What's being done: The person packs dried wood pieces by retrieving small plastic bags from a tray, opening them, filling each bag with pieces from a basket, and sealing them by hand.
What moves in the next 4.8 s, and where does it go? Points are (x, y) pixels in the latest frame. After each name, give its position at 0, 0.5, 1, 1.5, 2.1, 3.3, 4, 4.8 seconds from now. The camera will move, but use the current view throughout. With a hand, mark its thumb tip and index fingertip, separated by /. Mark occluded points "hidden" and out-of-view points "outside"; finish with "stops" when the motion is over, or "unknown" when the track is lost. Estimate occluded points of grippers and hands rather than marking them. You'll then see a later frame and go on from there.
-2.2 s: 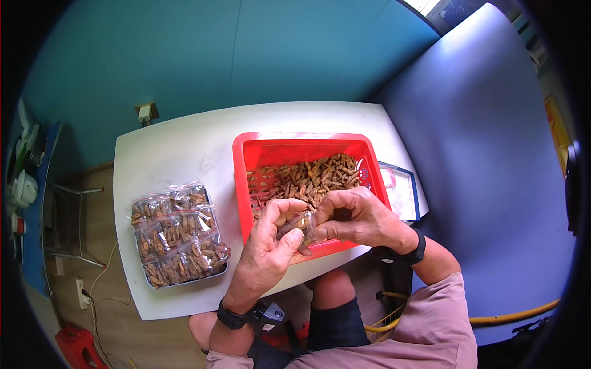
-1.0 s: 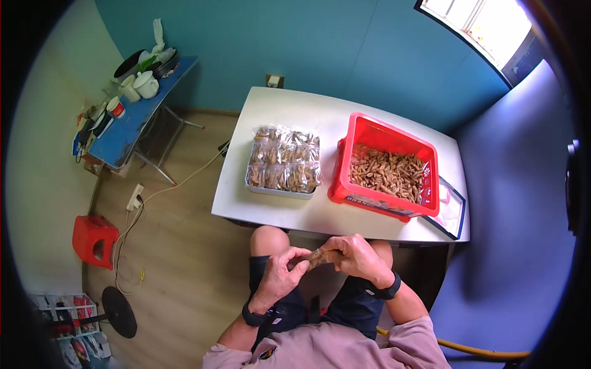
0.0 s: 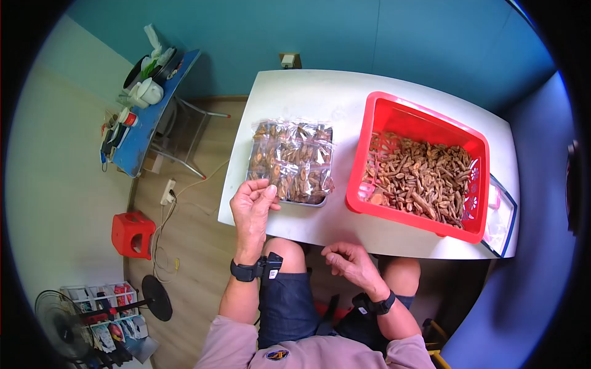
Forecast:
small clear zip bag: hidden hidden hidden (499, 243) (493, 235) (441, 329) (354, 358) (356, 349)
left hand: (272, 185)/(267, 181) (275, 186)/(272, 191) (274, 190)/(272, 193) (294, 264)/(291, 264) (304, 256)/(300, 257) (386, 330)/(394, 317) (352, 356)/(351, 356) (357, 353)/(357, 351)
right hand: (329, 255)/(324, 255) (323, 268)/(321, 264) (328, 273)/(326, 267) (492, 259)/(485, 269) (495, 241)/(494, 231) (445, 334)/(449, 335) (388, 357)/(401, 348) (363, 344)/(355, 346)

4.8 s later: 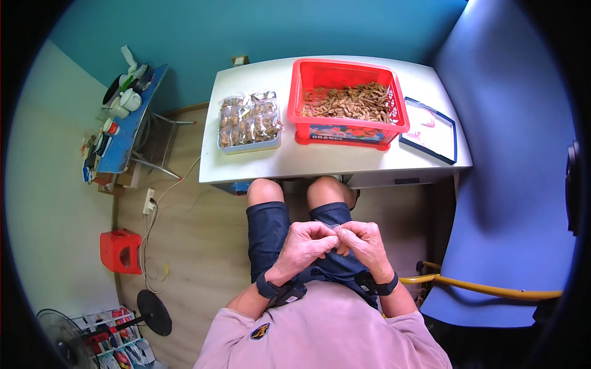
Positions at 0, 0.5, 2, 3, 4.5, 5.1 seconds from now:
small clear zip bag: (334, 234) (344, 235) (324, 263) (331, 273) (332, 253) (332, 253)
left hand: (336, 238)/(337, 239) (337, 239)/(333, 240) (323, 268)/(332, 235) (323, 276)/(330, 230) (331, 257)/(327, 256) (327, 248)/(328, 251)
right hand: (339, 229)/(333, 236) (349, 239)/(350, 239) (326, 264)/(332, 262) (335, 265)/(336, 264) (336, 256)/(333, 255) (333, 259)/(335, 247)

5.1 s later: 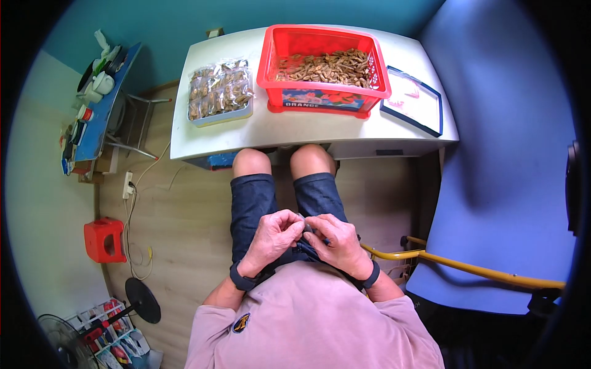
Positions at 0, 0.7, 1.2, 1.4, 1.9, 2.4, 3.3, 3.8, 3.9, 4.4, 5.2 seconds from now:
small clear zip bag: (307, 227) (308, 230) (313, 221) (316, 216) (316, 204) (325, 160) (325, 93) (307, 83) (307, 83) (292, 69) (294, 72)
left hand: (302, 222)/(303, 225) (306, 228)/(304, 231) (308, 231)/(307, 219) (320, 230)/(319, 194) (330, 213)/(323, 189) (336, 169)/(328, 148) (342, 104)/(329, 89) (320, 98)/(318, 80) (320, 96)/(317, 80) (311, 73)/(301, 66) (311, 76)/(301, 66)
right hand: (308, 234)/(309, 221) (311, 234)/(309, 230) (324, 220)/(332, 223) (323, 214)/(331, 217) (323, 199)/(328, 203) (330, 154)/(335, 159) (340, 105)/(325, 92) (318, 94)/(304, 78) (319, 96)/(303, 78) (345, 55)/(332, 47) (359, 85)/(341, 76)

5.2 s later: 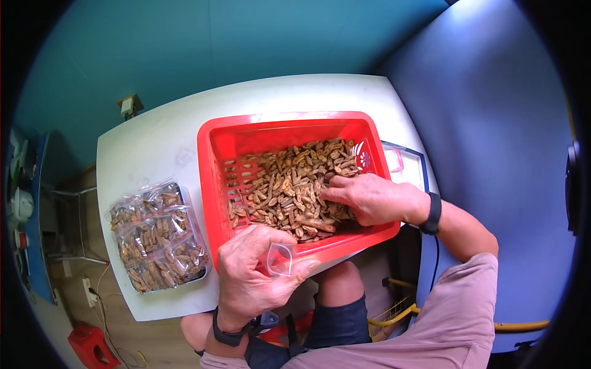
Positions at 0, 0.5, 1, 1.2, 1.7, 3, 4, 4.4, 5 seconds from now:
small clear zip bag: (279, 259) (279, 260) (279, 260) (277, 260) (278, 259) (282, 252) (294, 250) (295, 245) (296, 240)
left hand: (308, 260)/(288, 247) (309, 260)/(290, 248) (305, 258)/(287, 246) (305, 257)/(287, 244) (304, 257)/(286, 244) (313, 256)/(291, 255) (325, 248)/(305, 246) (322, 244)/(306, 241) (321, 238)/(305, 234)
right hand: (356, 210)/(327, 197) (358, 169)/(336, 144) (366, 212)/(338, 209) (383, 208)/(358, 207) (347, 211)/(331, 202) (355, 189)/(365, 211) (359, 205)/(353, 200) (360, 202)/(351, 199) (365, 204)/(360, 201)

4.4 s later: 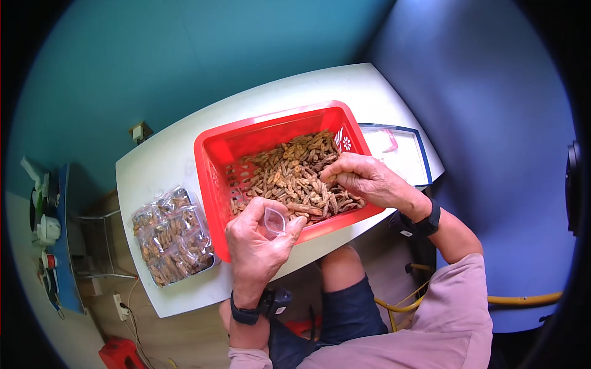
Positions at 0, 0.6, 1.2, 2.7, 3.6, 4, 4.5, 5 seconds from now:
slim dried wood piece: (331, 182) (331, 179) (316, 186) hidden hidden hidden hidden hidden
right hand: (333, 178)/(326, 178) (334, 178)/(330, 177) (327, 175)/(318, 168) (345, 178)/(345, 173) (305, 171)/(290, 163) (323, 174)/(317, 169) (300, 167)/(293, 163) (294, 155)/(306, 152)

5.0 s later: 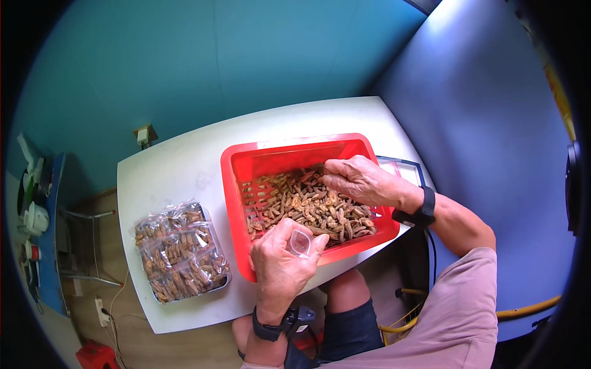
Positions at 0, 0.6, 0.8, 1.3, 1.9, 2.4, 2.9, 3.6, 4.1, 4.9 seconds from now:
short dried wood piece: hidden (332, 206) (325, 221) (297, 239) hidden hidden hidden hidden hidden hidden
short dried wood piece: hidden hidden hidden hidden hidden hidden (344, 194) (312, 228) (299, 241) hidden
right hand: (325, 182)/(335, 180) (333, 205)/(330, 204) (331, 226)/(324, 214) (306, 243)/(303, 235) (374, 224)/(377, 216) (371, 214)/(368, 208) (343, 198)/(342, 204) (320, 230)/(317, 219) (308, 240)/(303, 229) (370, 205)/(358, 202)

